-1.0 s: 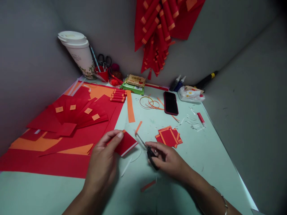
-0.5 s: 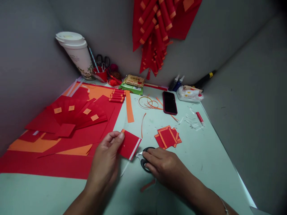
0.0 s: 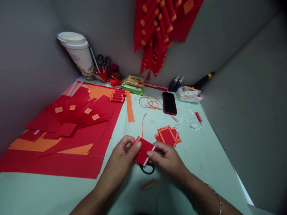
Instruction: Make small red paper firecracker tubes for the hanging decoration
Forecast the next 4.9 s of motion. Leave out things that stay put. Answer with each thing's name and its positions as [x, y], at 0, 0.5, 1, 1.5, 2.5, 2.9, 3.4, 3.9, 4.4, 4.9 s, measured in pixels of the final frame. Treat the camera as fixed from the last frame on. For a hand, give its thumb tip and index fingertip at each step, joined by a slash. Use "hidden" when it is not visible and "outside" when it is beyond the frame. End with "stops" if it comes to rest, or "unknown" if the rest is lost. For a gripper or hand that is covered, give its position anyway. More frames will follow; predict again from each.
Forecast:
red paper rectangle with orange trim: [143, 151] [147, 149] [147, 150] [150, 152] [148, 158] stops
thin white tape backing strip: [149, 155] [155, 148] [157, 149] [155, 141] hidden hidden hidden hidden hidden hidden
left hand: [141, 141]/[137, 145] [148, 154]/[149, 145] [147, 157]/[152, 146] [137, 139]/[136, 137] [149, 152]/[151, 154] [149, 152]/[153, 153] [146, 151]/[152, 152] stops
right hand: [146, 153]/[148, 154] [154, 146]/[155, 151] [154, 146]/[154, 150] [157, 143]/[152, 141] [154, 152]/[148, 150] [155, 151]/[150, 151] [155, 150]/[151, 152] stops

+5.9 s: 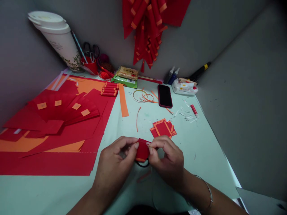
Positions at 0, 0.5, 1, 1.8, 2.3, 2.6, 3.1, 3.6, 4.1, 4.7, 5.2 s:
red paper rectangle with orange trim: [142, 150] [130, 142] [121, 137] [125, 140] [134, 146] stops
narrow orange paper strip: [168, 128] [168, 128] [168, 128] [159, 139] [149, 153] [148, 151] [141, 143] stops
thin white tape backing strip: [148, 143] [154, 152] [152, 152] [151, 153] hidden hidden hidden hidden hidden hidden hidden
left hand: [138, 144]/[139, 144] [125, 136]/[124, 135] [111, 131]/[110, 127] [120, 132]/[121, 128] [132, 139]/[135, 135] [134, 139]/[137, 135] [134, 139]/[138, 137] [134, 140]/[138, 140] [133, 141]/[137, 140] [134, 142]/[138, 141] [132, 142]/[136, 142]
right hand: [154, 147]/[150, 150] [164, 155]/[160, 156] [150, 141]/[146, 140] [150, 127]/[150, 129] [142, 146]/[143, 149] [143, 147]/[142, 150] [142, 148]/[141, 150] [141, 148]/[141, 150] [141, 147]/[143, 152] [141, 146]/[144, 151] [139, 145]/[146, 151]

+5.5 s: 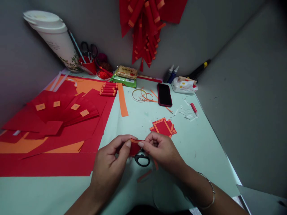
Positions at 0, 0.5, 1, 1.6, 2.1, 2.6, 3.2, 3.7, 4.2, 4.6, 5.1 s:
black-handled scissors: [139, 157] [139, 157] [139, 157] [139, 157] [139, 157] [139, 157] [138, 155] [136, 156] [140, 145] [137, 152] [133, 153]
red paper rectangle with orange trim: [134, 148] [133, 148] [132, 147] [131, 148] [136, 150] [136, 153] [116, 143] [116, 143] [110, 145] [112, 146] [114, 147]
narrow orange paper strip: [140, 141] [140, 141] [140, 141] [140, 142] [143, 144] [143, 143] [122, 129] [118, 128] [111, 125] [113, 128] [115, 129]
left hand: [131, 141]/[135, 142] [129, 141]/[133, 140] [127, 138]/[130, 137] [132, 135]/[130, 140] [136, 138]/[134, 142] [139, 145]/[137, 144] [121, 132]/[114, 130] [119, 130]/[110, 129] [110, 129]/[103, 128] [114, 130]/[106, 130] [116, 132]/[109, 131]
right hand: [138, 143]/[146, 148] [139, 143]/[145, 138] [141, 144]/[141, 146] [143, 147]/[142, 146] [142, 149]/[144, 142] [146, 146]/[146, 147] [145, 151]/[142, 151] [143, 157]/[137, 152] [144, 155]/[138, 135] [142, 161]/[132, 145] [140, 161]/[129, 147]

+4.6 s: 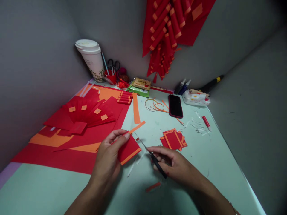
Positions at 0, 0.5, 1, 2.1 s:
right hand: [153, 168]/[145, 150] [152, 167]/[142, 152] [150, 167]/[141, 151] [154, 161]/[147, 148]

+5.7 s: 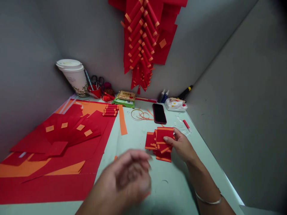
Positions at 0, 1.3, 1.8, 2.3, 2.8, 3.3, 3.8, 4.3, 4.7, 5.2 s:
stack of red cards with orange trim: [163, 139] [123, 140] [122, 140] [123, 140] [122, 140] [118, 139] [131, 146] [132, 147] [117, 139] [120, 140]
small bunch of red cards with orange trim: [154, 145] [154, 145] [161, 149] [160, 149] [168, 142] [147, 137] [145, 130] stops
left hand: [140, 167]/[135, 154] [126, 145]/[121, 143] [125, 145]/[120, 142] [127, 146]/[121, 144] [125, 145]/[120, 141] [120, 143]/[117, 139] [137, 148]/[133, 140] [132, 145]/[133, 140] [115, 142]/[113, 138] [119, 143]/[117, 139]
right hand: [163, 138]/[164, 133] [166, 145]/[166, 137] [162, 151]/[163, 142] [162, 150]/[165, 143] [172, 137]/[172, 140] [152, 134]/[150, 132] [139, 141]/[142, 136] [141, 142]/[141, 141] [156, 126]/[155, 126] [150, 132]/[151, 126]

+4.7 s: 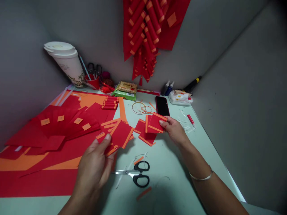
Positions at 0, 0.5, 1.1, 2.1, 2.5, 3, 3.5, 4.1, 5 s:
stack of red cards with orange trim: [116, 135] [119, 136] [129, 139] [134, 143] [132, 143] [114, 132] [141, 144] [145, 132] [143, 127]
left hand: [114, 138]/[111, 134] [118, 139]/[115, 135] [124, 139]/[124, 134] [132, 140]/[131, 135] [132, 140]/[130, 133] [113, 139]/[109, 135] [139, 147]/[138, 137] [141, 162]/[142, 155] unknown
right hand: [158, 122]/[157, 120] [151, 127]/[153, 121] [141, 139]/[141, 138] [140, 140]/[144, 140] [139, 145]/[141, 143] [163, 122]/[161, 121] [145, 138]/[143, 132] [144, 139]/[145, 123] [148, 130]/[144, 126]

